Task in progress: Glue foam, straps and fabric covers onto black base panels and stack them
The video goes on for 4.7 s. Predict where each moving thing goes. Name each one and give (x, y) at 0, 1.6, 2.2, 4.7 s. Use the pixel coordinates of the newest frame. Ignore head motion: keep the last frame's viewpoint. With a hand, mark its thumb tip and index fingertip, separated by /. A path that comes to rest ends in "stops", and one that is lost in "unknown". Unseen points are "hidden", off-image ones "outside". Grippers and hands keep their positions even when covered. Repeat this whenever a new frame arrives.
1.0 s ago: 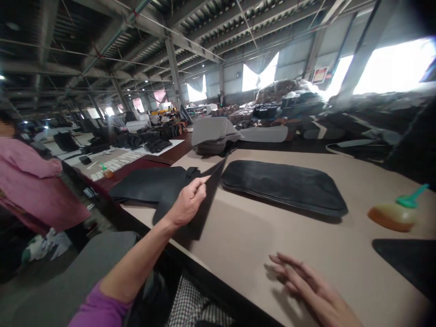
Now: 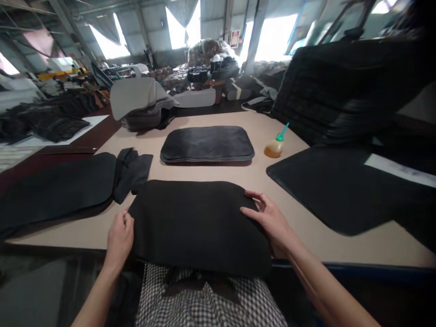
black base panel: (198, 227) (204, 215) stops
amber glue bottle with green nozzle: (275, 147) hidden (145, 222) (292, 180)
left hand: (131, 214)/(134, 212) (205, 232)/(201, 204) (203, 234)/(200, 213) (207, 233)/(206, 210)

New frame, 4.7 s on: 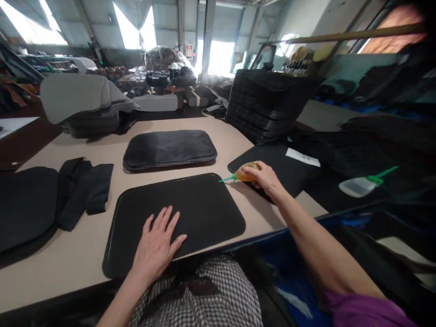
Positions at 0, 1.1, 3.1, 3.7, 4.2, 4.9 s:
amber glue bottle with green nozzle: (246, 173) (231, 213) hidden hidden hidden hidden
left hand: (183, 236)/(180, 214) (163, 228)/(166, 210) (66, 234)/(71, 221) outside outside outside
right hand: (244, 168)/(248, 168) (226, 214)/(226, 211) unknown

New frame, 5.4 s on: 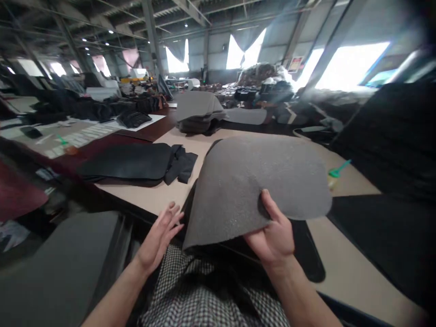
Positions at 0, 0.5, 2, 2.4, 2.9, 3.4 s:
gray foam sheet: (255, 186) (292, 197) (243, 213) (245, 220) (245, 221) (227, 195)
left hand: (168, 210)/(175, 202) (225, 217)/(238, 224) (202, 198)/(197, 179) (201, 199)/(199, 179) (198, 200)/(197, 183) (223, 208)/(224, 188)
right hand: (262, 189)/(248, 184) (326, 205)/(304, 195) (300, 242)/(315, 227) (299, 241)/(306, 223) (296, 246)/(285, 238) (299, 247)/(285, 237)

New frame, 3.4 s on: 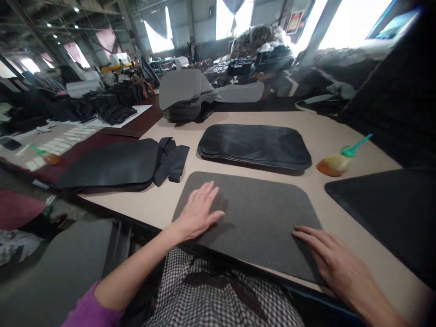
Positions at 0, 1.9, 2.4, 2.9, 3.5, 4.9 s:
amber glue bottle with green nozzle: (335, 163) hidden hidden (239, 186) (210, 203) (207, 201)
left hand: (219, 213)/(219, 189) (238, 219)/(236, 192) unknown

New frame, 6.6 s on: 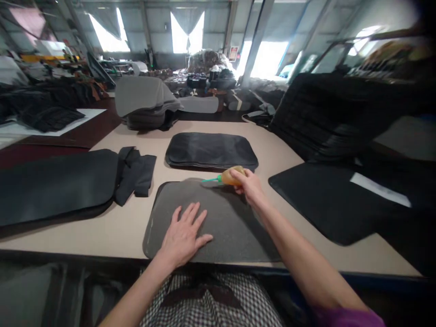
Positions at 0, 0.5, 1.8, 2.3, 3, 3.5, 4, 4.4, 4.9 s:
amber glue bottle with green nozzle: (232, 176) (253, 180) (332, 221) (341, 213) (372, 278) (375, 270) (253, 242) (189, 242) (198, 250)
left hand: (211, 237)/(208, 212) (209, 234)/(205, 211) (228, 221)/(229, 202) (227, 221)/(229, 202) (227, 221)/(228, 202) (228, 221)/(228, 203) (171, 218)/(180, 211) (164, 224)/(173, 223) (160, 229)/(173, 224)
right hand: (232, 170)/(234, 172) (249, 174)/(253, 175) (330, 212)/(328, 211) (339, 207)/(339, 204) (372, 267)/(365, 260) (378, 261)/(376, 256) (255, 253)/(246, 230) (181, 247)/(196, 225) (188, 256)/(203, 230)

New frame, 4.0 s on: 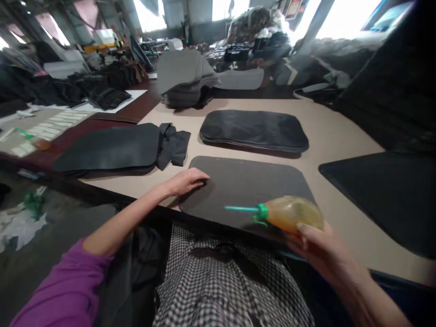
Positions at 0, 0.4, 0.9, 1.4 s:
amber glue bottle with green nozzle: (292, 214) (219, 202) (227, 208) (239, 216)
left hand: (205, 184)/(212, 180) (198, 189)/(205, 190) (194, 192)/(205, 191) (204, 192)/(208, 190)
right hand: (294, 222)/(284, 204) (215, 204)/(229, 191) (222, 211)/(237, 195) (229, 218)/(245, 201)

